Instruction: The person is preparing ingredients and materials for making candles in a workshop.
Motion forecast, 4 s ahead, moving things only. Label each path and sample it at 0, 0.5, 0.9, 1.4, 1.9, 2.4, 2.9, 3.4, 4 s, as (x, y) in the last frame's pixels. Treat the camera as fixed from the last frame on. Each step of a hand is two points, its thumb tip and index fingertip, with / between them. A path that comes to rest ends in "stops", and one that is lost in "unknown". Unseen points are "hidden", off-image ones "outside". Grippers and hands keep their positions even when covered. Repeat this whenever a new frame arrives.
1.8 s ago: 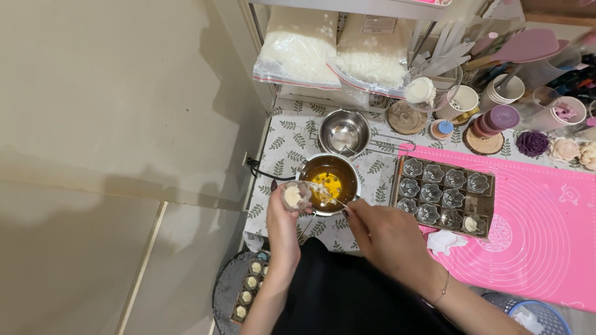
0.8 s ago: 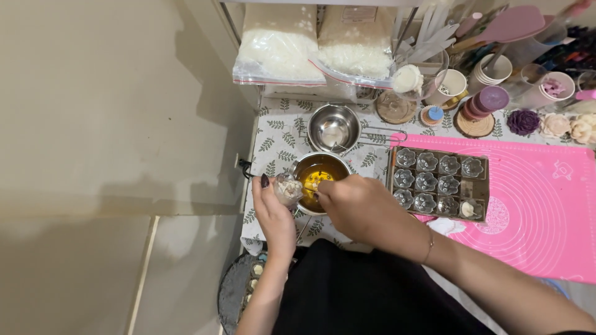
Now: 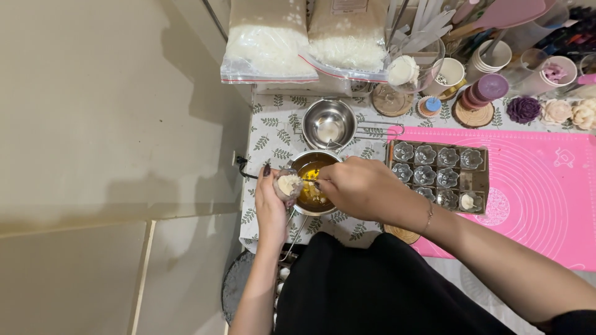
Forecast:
small flower-shaped glass cup: (288, 186) (311, 175) (305, 174) (298, 172) (290, 190) (295, 195) (303, 200) (301, 198) (296, 199)
thin metal spoon: (310, 181) (337, 177) (336, 184) (330, 188) (340, 189) (335, 193) (320, 203) (317, 201) (318, 198)
left hand: (266, 173)/(281, 173) (304, 163)/(299, 168) (317, 164)/(304, 166) (302, 157)/(291, 164) (269, 175)/(291, 178) (277, 187)/(296, 184) (285, 191)/(303, 188) (282, 192)/(293, 194) (278, 196)/(287, 199)
right hand: (323, 183)/(332, 193) (344, 179)/(346, 187) (345, 185)/(345, 191) (345, 196)/(349, 195) (357, 200)/(358, 196) (356, 200)/(351, 192) (342, 216)/(337, 207) (338, 219)/(333, 212) (334, 217)/(333, 212)

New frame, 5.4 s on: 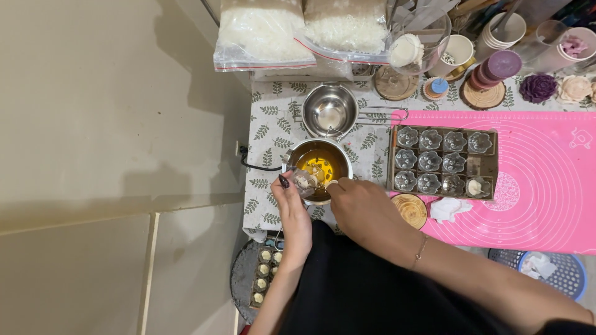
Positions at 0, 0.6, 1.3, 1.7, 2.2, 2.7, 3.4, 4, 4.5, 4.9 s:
small flower-shaped glass cup: (302, 182) (294, 186) (289, 185) (279, 195) (283, 197) (299, 211) (293, 210) (293, 209) (287, 210) (292, 212)
thin metal spoon: (322, 186) (321, 190) (326, 184) (341, 179) (344, 174) (316, 209) (314, 210) (311, 214) stops
left hand: (285, 185)/(290, 172) (276, 187)/(282, 177) (273, 188)/(279, 172) (255, 185)/(278, 180) (262, 186)/(285, 185) (284, 184)/(303, 192) (289, 181)/(305, 206) (293, 183)/(306, 197) (289, 183)/(299, 210) (295, 181)/(309, 199)
right hand: (336, 202)/(338, 202) (337, 204)/(337, 198) (344, 199)/(344, 192) (360, 187)/(355, 181) (366, 186)/(360, 175) (339, 226)/(333, 212) (333, 224)/(326, 211) (330, 227)/(328, 220) (329, 224)/(324, 212) (331, 227)/(329, 217)

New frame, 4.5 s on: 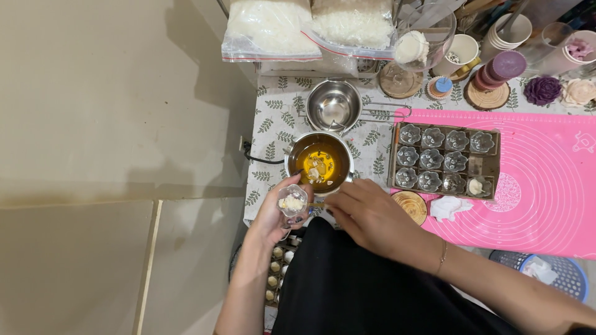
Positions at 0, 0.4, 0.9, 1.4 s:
thin metal spoon: (315, 205) (315, 201) (315, 203) (320, 194)
left hand: (295, 176)/(304, 202) (301, 174)/(314, 192) (305, 178)/(312, 198) (291, 168)/(305, 189)

